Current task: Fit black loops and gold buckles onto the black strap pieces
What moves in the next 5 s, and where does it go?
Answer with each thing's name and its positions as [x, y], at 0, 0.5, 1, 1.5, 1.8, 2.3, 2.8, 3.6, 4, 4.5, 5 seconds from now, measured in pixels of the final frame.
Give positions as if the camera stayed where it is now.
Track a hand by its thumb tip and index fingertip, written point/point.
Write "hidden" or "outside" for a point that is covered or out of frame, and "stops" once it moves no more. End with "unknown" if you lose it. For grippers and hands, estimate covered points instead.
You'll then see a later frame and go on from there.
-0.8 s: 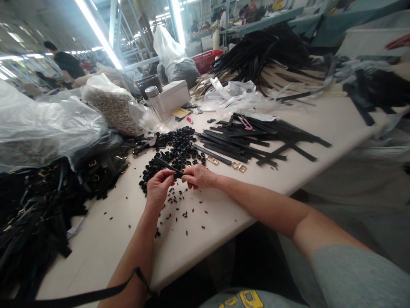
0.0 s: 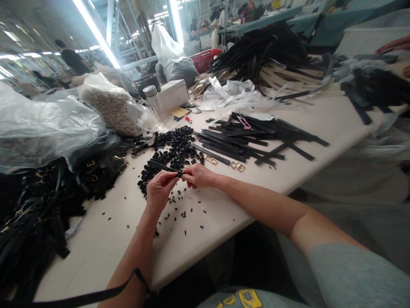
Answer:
black strap with gold buckle: [168, 169] [167, 168] [166, 167] [168, 164] [169, 164] [170, 162] [170, 161] [163, 174] [166, 169] [155, 166] hidden
left hand: [178, 179]/[177, 174] [175, 175]/[174, 172] [178, 176]/[175, 172] [179, 176]/[176, 171] [181, 177]/[178, 172] [181, 177]/[181, 172] [176, 173]/[174, 170] [176, 171]/[179, 171] [173, 167]/[182, 166] [163, 162]/[171, 164] unknown
right hand: [182, 178]/[183, 182] [181, 179]/[182, 183] [181, 178]/[182, 183] [180, 177]/[180, 182] [183, 179]/[179, 180] [183, 181]/[178, 180] [180, 172]/[180, 176] [182, 178]/[183, 184] [177, 177]/[181, 180] [187, 162]/[188, 160] [191, 158]/[190, 159]

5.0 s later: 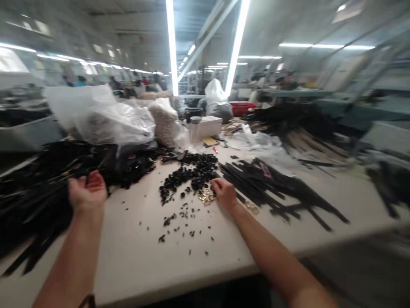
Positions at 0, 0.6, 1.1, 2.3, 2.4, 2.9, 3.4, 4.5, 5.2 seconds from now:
black strap piece: [236, 193] [227, 184] [227, 181] [199, 197] [198, 194] [213, 188] [203, 196] [202, 202] [207, 199]
right hand: [214, 183]/[212, 184] [228, 189]/[231, 188] [227, 186]/[227, 183] [201, 205]/[202, 206] [202, 204]/[203, 204] [203, 191]/[205, 190] [205, 194]/[205, 182] [197, 205]/[198, 205] [197, 202]/[198, 197]

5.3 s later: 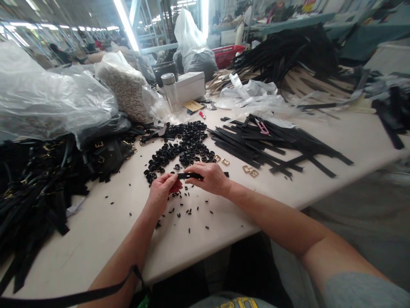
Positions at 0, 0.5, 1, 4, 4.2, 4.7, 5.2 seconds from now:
black strap piece: [201, 175] [205, 176] [214, 169] [218, 164] [217, 165] [222, 163] [222, 163]
left hand: [179, 174]/[178, 179] [183, 178]/[184, 183] [165, 169]/[166, 170] [158, 169]/[154, 168] [150, 174]/[149, 173] [153, 183]/[153, 180] [151, 183]/[151, 181]
right hand: [185, 181]/[185, 173] [185, 182]/[185, 177] [192, 171]/[194, 172] [197, 166]/[198, 167] [198, 161]/[199, 163] [201, 157]/[202, 160] [201, 158]/[202, 160]

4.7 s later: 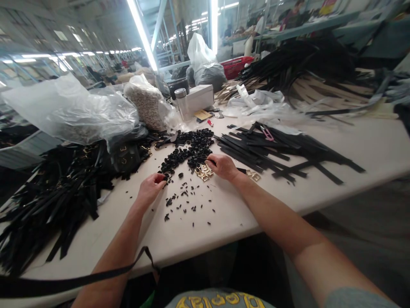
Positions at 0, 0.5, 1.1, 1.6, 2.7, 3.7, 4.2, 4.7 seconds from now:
black strap piece: [225, 167] [225, 167] [225, 167] [226, 167] [228, 167] [228, 166] [215, 169] [228, 166]
bunch of tiny black scraps: [182, 200] [182, 200] [182, 200] [182, 200] [193, 211] stops
pile of black loops: [191, 150] [191, 150] [191, 150] [191, 150] [191, 150] [193, 149] [180, 156] [197, 151]
left hand: [164, 182]/[164, 180] [162, 182]/[162, 181] [173, 172]/[172, 172] [161, 173]/[165, 177] [185, 197]/[195, 196] [170, 156]/[176, 157] [167, 156]/[168, 153] [169, 145]/[176, 144]

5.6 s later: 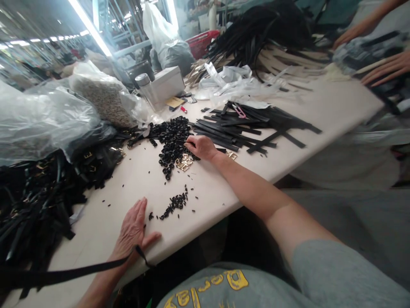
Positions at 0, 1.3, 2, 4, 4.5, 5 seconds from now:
black strap piece: [206, 148] [202, 168] [213, 165] stops
bunch of tiny black scraps: [176, 203] [176, 203] [196, 191] [206, 235] [247, 217] hidden
left hand: [160, 230]/[147, 199] [214, 272]/[226, 271] [185, 190]/[192, 183] unknown
right hand: [185, 144]/[187, 145] [191, 169]/[191, 171] [226, 204]/[220, 214] [209, 218]/[203, 220] [252, 210]/[244, 207] [310, 187]/[302, 182]

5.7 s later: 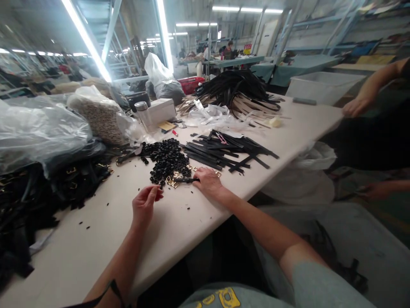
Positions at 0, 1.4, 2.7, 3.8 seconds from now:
black strap piece: [193, 180] [180, 177] [186, 170] [170, 182]
left hand: [157, 188]/[159, 187] [158, 183]/[157, 177] [159, 192]/[158, 191] [152, 183]/[150, 179]
right hand: [194, 183]/[194, 181] [167, 182]/[167, 180] [171, 174]/[171, 173] [169, 184]/[160, 179]

